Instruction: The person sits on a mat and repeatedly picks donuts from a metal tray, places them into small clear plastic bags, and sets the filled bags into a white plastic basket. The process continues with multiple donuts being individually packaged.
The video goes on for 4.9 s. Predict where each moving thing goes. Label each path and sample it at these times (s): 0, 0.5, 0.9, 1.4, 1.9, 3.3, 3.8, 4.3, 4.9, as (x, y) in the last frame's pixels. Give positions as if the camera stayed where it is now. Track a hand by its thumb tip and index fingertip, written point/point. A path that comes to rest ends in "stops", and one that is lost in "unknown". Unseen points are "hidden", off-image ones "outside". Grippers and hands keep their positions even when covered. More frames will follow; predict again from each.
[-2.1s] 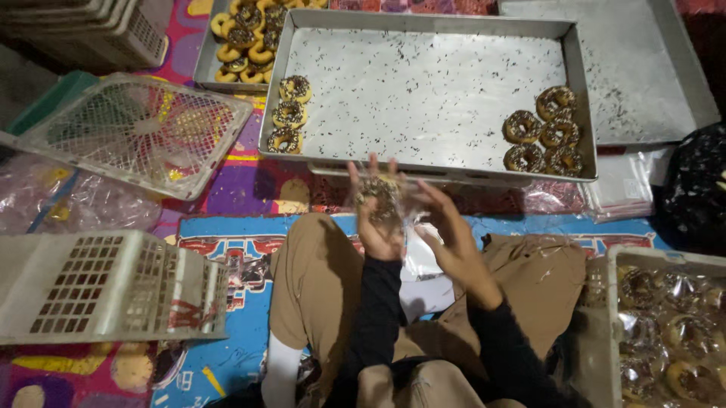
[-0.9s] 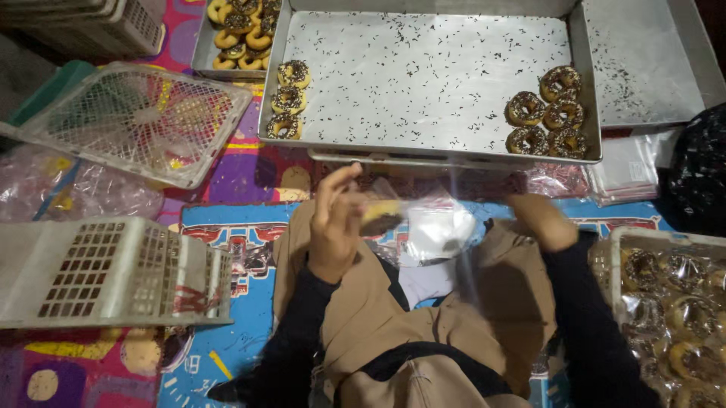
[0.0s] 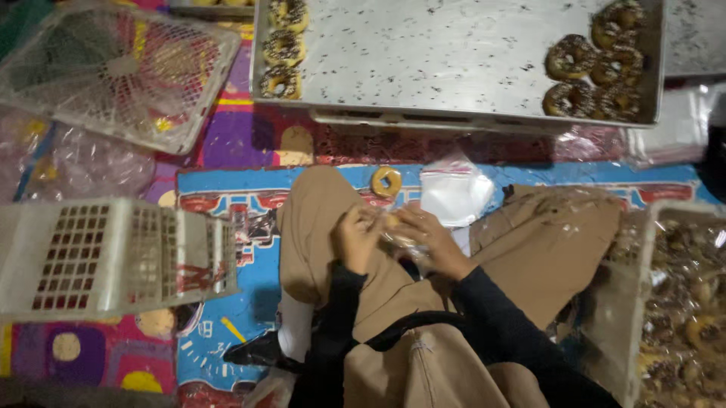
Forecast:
chocolate sprinkle donut: (396, 227) (520, 229) (568, 281) outside hidden hidden hidden hidden hidden
donut in clear bag: (386, 181) (427, 195) (630, 292) outside hidden hidden hidden hidden hidden
chocolate sprinkle donut: (282, 49) (282, 49) (282, 49) (282, 49) (282, 49) (282, 49) (267, 54) (367, 152) (474, 217)
small clear plastic bag: (396, 229) (520, 229) (568, 281) outside hidden hidden hidden hidden hidden
small clear plastic bag: hidden hidden hidden hidden hidden (440, 224) (268, 190) (305, 166) (436, 209)
left hand: (377, 218)/(369, 213) (420, 189)/(423, 174) (555, 244)/(569, 261) (468, 189)/(480, 195) (288, 196)/(310, 194) (407, 201)/(417, 186) (242, 192)/(254, 180) (273, 167)/(295, 141) (437, 198)/(427, 166)
right hand: (409, 236)/(408, 222) (516, 231)/(524, 201) (562, 304)/(620, 243) outside outside (446, 241)/(439, 218) (292, 71)/(284, 35) (383, 161)/(418, 113) (462, 231)/(466, 182)

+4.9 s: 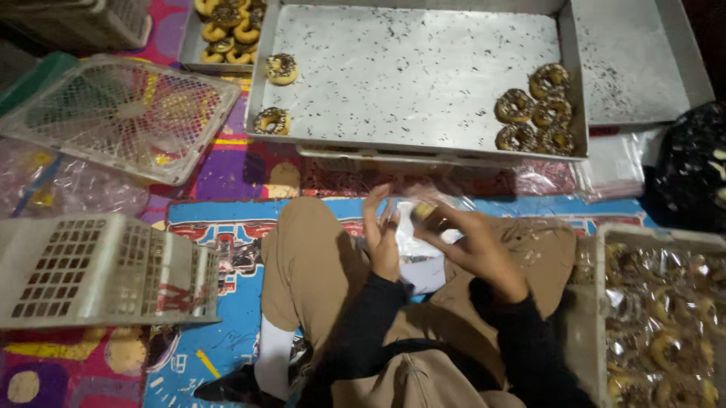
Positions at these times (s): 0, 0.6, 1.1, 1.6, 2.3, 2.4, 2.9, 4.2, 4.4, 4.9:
chocolate sprinkle donut: (429, 215) (449, 257) (354, 236) (340, 267) (369, 207) stops
chocolate sprinkle donut: (281, 69) (281, 69) (281, 69) (281, 69) (281, 69) (281, 69) (281, 69) (316, 144) (328, 188) (428, 214)
small clear plastic bag: (397, 210) (442, 250) (354, 229) (339, 268) (369, 206) stops
small clear plastic bag: hidden hidden hidden hidden hidden (436, 212) (462, 236) (276, 176) (322, 185) (401, 207)
left hand: (401, 205)/(393, 179) (449, 243)/(446, 228) (337, 201)/(336, 201) (322, 259)/(315, 270) (399, 209)/(392, 195) (425, 209)/(409, 187) (448, 228)/(453, 221) (249, 176)/(256, 165) (285, 174)/(293, 157) (378, 189)/(382, 173)
right hand: (422, 232)/(423, 187) (456, 253)/(462, 238) (429, 232)/(416, 184) (360, 264)/(362, 270) (460, 205)/(456, 203) (461, 219)/(453, 215) (471, 243)/(460, 223) (318, 155)/(340, 80) (337, 203)/(347, 135) (414, 222)/(420, 157)

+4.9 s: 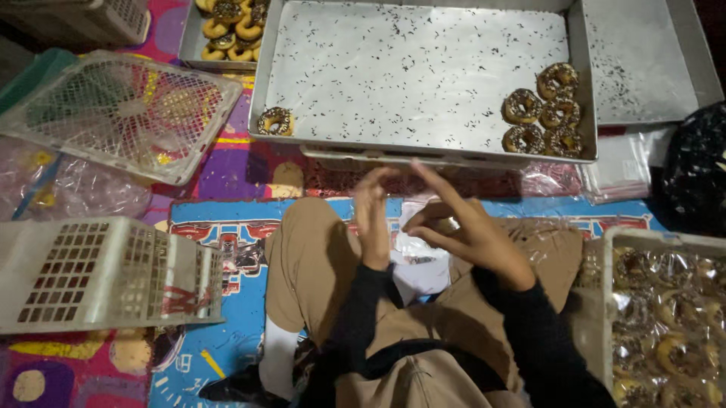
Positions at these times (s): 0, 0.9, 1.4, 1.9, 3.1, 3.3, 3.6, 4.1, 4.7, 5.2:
chocolate sprinkle donut: (379, 206) (379, 206) (379, 206) (379, 206) (379, 201) (429, 251) (521, 282) (702, 333) outside outside
chocolate sprinkle donut: (438, 218) (379, 213) (365, 217) (341, 249) (468, 233) (472, 234) (532, 277) (705, 335) (681, 350) (628, 360)
small clear plastic bag: (374, 205) (374, 205) (374, 205) (374, 205) (380, 201) (431, 250) (523, 282) (702, 333) outside outside
small clear plastic bag: (411, 210) (381, 215) (363, 209) (338, 250) (467, 234) (468, 235) (525, 278) (702, 336) (680, 352) (625, 361)
left hand: (388, 191)/(391, 175) (396, 235)/(397, 228) (333, 195)/(328, 200) (325, 248)/(318, 252) (383, 208)/(384, 194) (428, 229)/(442, 227) (514, 273)/(525, 278) (451, 218)/(461, 221) (303, 230)/(313, 228) (322, 219)/(331, 217)
right hand: (424, 226)/(431, 162) (485, 205)/(491, 187) (385, 191)/(388, 204) (358, 276)/(361, 232) (462, 237)/(469, 219) (470, 238)/(480, 210) (519, 294)/(567, 245) (674, 342)/outside (657, 338)/(680, 337) (604, 363)/(646, 362)

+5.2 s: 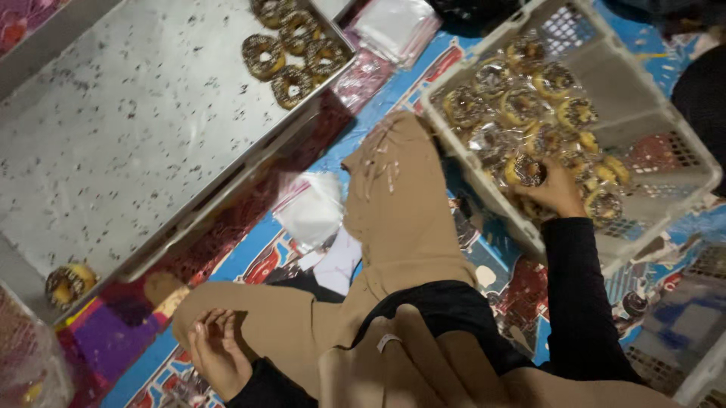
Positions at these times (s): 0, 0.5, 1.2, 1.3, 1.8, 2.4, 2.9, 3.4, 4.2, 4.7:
chocolate sprinkle donut: (525, 171) (512, 181) hidden hidden hidden hidden hidden hidden hidden hidden
chocolate sprinkle donut: (70, 284) (70, 284) (70, 284) (70, 284) (70, 284) (70, 284) (70, 284) (160, 263) (287, 277) (263, 290)
small clear plastic bag: (525, 171) (512, 181) hidden hidden hidden hidden hidden hidden hidden hidden
small clear plastic bag: hidden hidden hidden hidden (301, 224) (292, 227) (123, 395) (125, 332) (247, 319) (239, 350)
left hand: (198, 323)/(205, 311) (211, 301)/(218, 291) (213, 356)/(214, 346) (209, 379)/(208, 370) (269, 308)/(262, 299) (337, 230)/(319, 209) outside/(109, 392) (117, 346)/(113, 323) (234, 277)/(246, 252) (265, 309)/(245, 313)
right hand: (513, 189)/(538, 157) (501, 201)/(528, 167) (309, 218)/(299, 207) (296, 217)/(285, 203) (299, 216)/(295, 214) (312, 245)/(278, 230) (69, 294)/outside (156, 296)/(115, 220) (289, 294)/(220, 265) (281, 299)/(268, 292)

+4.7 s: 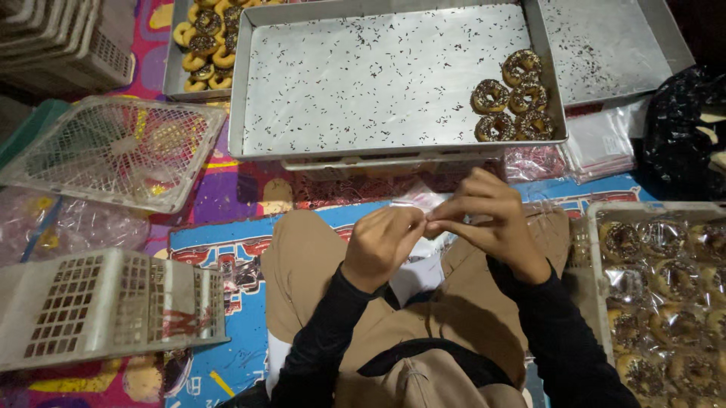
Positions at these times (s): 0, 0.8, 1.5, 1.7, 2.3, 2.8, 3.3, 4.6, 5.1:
chocolate sprinkle donut: (394, 229) (351, 227) (363, 205) stops
chocolate sprinkle donut: (490, 96) (490, 96) (490, 96) (490, 96) (490, 96) (490, 96) (429, 109) (414, 199) (341, 228)
small clear plastic bag: (424, 218) (343, 215) (362, 203) (365, 201) (362, 207) stops
small clear plastic bag: hidden hidden hidden (425, 204) (435, 233) (366, 207) (357, 197) (410, 202) (343, 229)
left hand: (426, 223)/(421, 212) (317, 194)/(315, 197) (356, 209)/(345, 201) (368, 219)/(357, 198) (442, 229)/(446, 227) (347, 191)/(354, 188) (326, 191)/(339, 180) (404, 230)/(397, 221) (328, 231)/(328, 232)
right hand: (435, 227)/(436, 215) (364, 199)/(372, 204) (416, 225)/(416, 207) (414, 223)/(415, 206) (431, 249)/(424, 229) (458, 129)/(469, 124) (437, 122)/(468, 68) (424, 232)/(419, 212) (441, 207)/(439, 168)

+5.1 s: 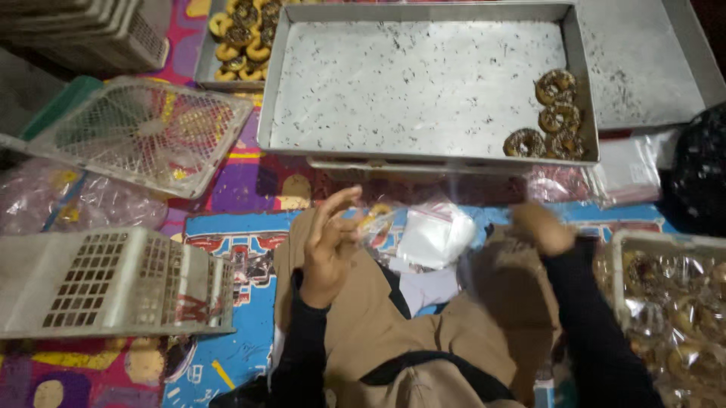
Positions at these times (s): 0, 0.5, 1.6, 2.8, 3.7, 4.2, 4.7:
chocolate sprinkle donut: (382, 212) (382, 212) (487, 250) hidden hidden hidden hidden
chocolate sprinkle donut: (365, 223) (350, 236) (493, 247) hidden hidden hidden hidden
small clear plastic bag: (382, 212) (382, 212) (487, 250) hidden hidden hidden hidden
small clear plastic bag: (370, 223) (349, 236) (494, 246) hidden hidden hidden hidden
small clear plastic bag: hidden hidden hidden hidden (438, 215) (444, 212) (422, 194)
left hand: (354, 225)/(355, 226) (330, 234)/(326, 241) (470, 230)/(486, 234) (308, 230)/(325, 231) (430, 239)/(412, 217) (452, 212)/(453, 214) (397, 181)/(392, 175)
right hand: (461, 209)/(461, 171) (372, 229)/(374, 245) (493, 257)/(523, 215) (709, 340)/outside (429, 225)/(429, 215) (459, 231)/(450, 221) (491, 155)/(515, 148)

